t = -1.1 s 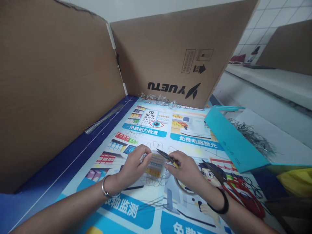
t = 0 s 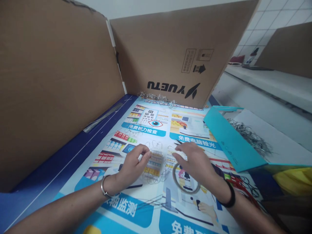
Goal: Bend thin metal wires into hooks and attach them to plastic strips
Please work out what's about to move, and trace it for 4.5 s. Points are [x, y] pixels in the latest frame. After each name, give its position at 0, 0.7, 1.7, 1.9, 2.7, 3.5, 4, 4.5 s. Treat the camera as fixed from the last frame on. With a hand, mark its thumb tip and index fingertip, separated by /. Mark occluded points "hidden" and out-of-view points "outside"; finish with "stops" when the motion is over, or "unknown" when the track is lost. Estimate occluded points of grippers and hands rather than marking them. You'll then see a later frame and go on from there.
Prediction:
yellow-handled pliers: [181, 148] [190, 150] stops
thin bent metal wire piece: [153, 154] [158, 156] [160, 158] [160, 159] [160, 161] [159, 159] stops
left hand: [149, 152]/[149, 156] [151, 155]/[152, 157] [155, 160]/[157, 161] [155, 161]/[158, 162] [155, 161]/[157, 164] [153, 158]/[153, 162] [149, 159]/[150, 161] [149, 159]/[148, 160]
right hand: [176, 154]/[176, 151] [169, 161]/[167, 162] [166, 162]/[163, 163] [166, 163]/[163, 165] [164, 165]/[161, 167] [167, 163]/[163, 166] [167, 163]/[164, 165] [167, 162]/[163, 162]

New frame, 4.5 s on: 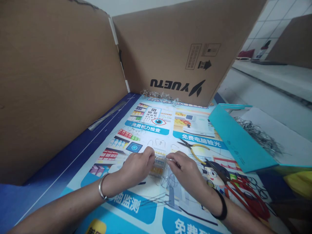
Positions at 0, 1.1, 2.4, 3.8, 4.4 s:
thin bent metal wire piece: [161, 157] [162, 159] [163, 164] stops
left hand: [152, 157]/[151, 158] [155, 158]/[156, 160] [161, 170]/[163, 170] [160, 166]/[164, 167] [160, 163]/[162, 165]
right hand: [170, 160]/[166, 161] [169, 163]/[166, 162] [171, 166]/[164, 167] [170, 165]/[162, 160] [171, 165]/[167, 166]

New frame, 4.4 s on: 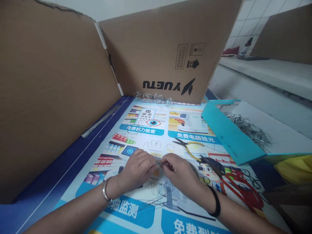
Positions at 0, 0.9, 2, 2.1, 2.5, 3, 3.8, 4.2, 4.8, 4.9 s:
right hand: [167, 165]/[163, 167] [165, 164]/[160, 168] [164, 165]/[158, 168] [164, 165]/[158, 168] [166, 165]/[162, 164] [166, 164]/[162, 167] [166, 163]/[161, 167] [165, 165]/[159, 163] [171, 155]/[169, 149] [178, 149]/[176, 146]

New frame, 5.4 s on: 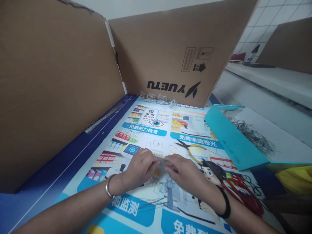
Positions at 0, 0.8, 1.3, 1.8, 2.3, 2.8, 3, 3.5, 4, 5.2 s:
yellow-handled pliers: [191, 150] [191, 150] [191, 150] [191, 150] [191, 150] [191, 150] [190, 148] [188, 148] [180, 161] [177, 163]
thin bent metal wire piece: [162, 162] [163, 161] [163, 161] [164, 161] [163, 161] [158, 155] [158, 156] [158, 158] [159, 158] [157, 160]
left hand: [156, 162]/[156, 165] [159, 163]/[159, 164] [159, 163]/[159, 166] [159, 162]/[162, 165] [156, 161]/[159, 165] [152, 157]/[156, 159] [152, 157]/[155, 159] [153, 159]/[156, 161] stops
right hand: [168, 168]/[163, 161] [169, 164]/[164, 166] [168, 163]/[165, 167] [169, 164]/[165, 168] [167, 165]/[164, 165] [195, 157]/[191, 147] [197, 154]/[191, 147] [187, 149]/[188, 145] [179, 166]/[176, 157] [176, 167]/[175, 160]

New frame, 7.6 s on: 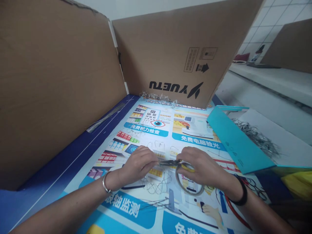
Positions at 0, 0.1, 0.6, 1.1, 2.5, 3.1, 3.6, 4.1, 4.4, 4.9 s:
yellow-handled pliers: [181, 164] [181, 165] [180, 167] [181, 166] [195, 148] [193, 147] [193, 147] [187, 148] [187, 148] [185, 150]
thin bent metal wire piece: [160, 162] [160, 163] [159, 164] [160, 163] [151, 157] [149, 160] [145, 161] [145, 160] [146, 159] [147, 159]
left hand: [156, 162]/[157, 164] [156, 162]/[157, 164] [157, 163]/[158, 165] [156, 165]/[159, 164] [150, 156]/[150, 160] [147, 159]/[148, 162] [144, 158]/[143, 162] [141, 157]/[141, 162] [141, 156]/[142, 160] [144, 156]/[144, 161]
right hand: [179, 170]/[177, 162] [179, 170]/[177, 162] [176, 173]/[175, 164] [179, 173]/[176, 163] [191, 151]/[194, 145] [190, 151]/[193, 144] [190, 151]/[191, 142] [184, 152]/[182, 150] [178, 148]/[181, 153] [169, 153]/[170, 157]

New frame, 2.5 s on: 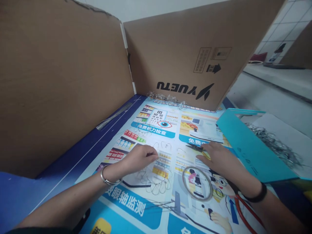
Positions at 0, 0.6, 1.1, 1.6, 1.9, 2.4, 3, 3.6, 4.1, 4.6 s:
yellow-handled pliers: [204, 151] [202, 151] [201, 151] [196, 151] [196, 152] stops
thin bent metal wire piece: [158, 158] [156, 161] [152, 161] [152, 161] [153, 159] [154, 159] [157, 160] [156, 164] [153, 172] [155, 172]
left hand: [157, 156]/[157, 161] [154, 159]/[155, 162] [151, 158]/[150, 162] [149, 157]/[148, 162] [148, 156]/[149, 160] [151, 157]/[151, 161] [152, 159]/[152, 163] [152, 159]/[150, 163] [158, 162]/[155, 167] [157, 166]/[156, 169]
right hand: [199, 154]/[202, 149] [198, 154]/[201, 147] [198, 154]/[199, 145] [192, 155]/[190, 153] [185, 151]/[188, 156] [176, 155]/[177, 159] [168, 166]/[163, 161] [162, 169]/[159, 172] [162, 171]/[160, 176] [164, 170]/[162, 176]

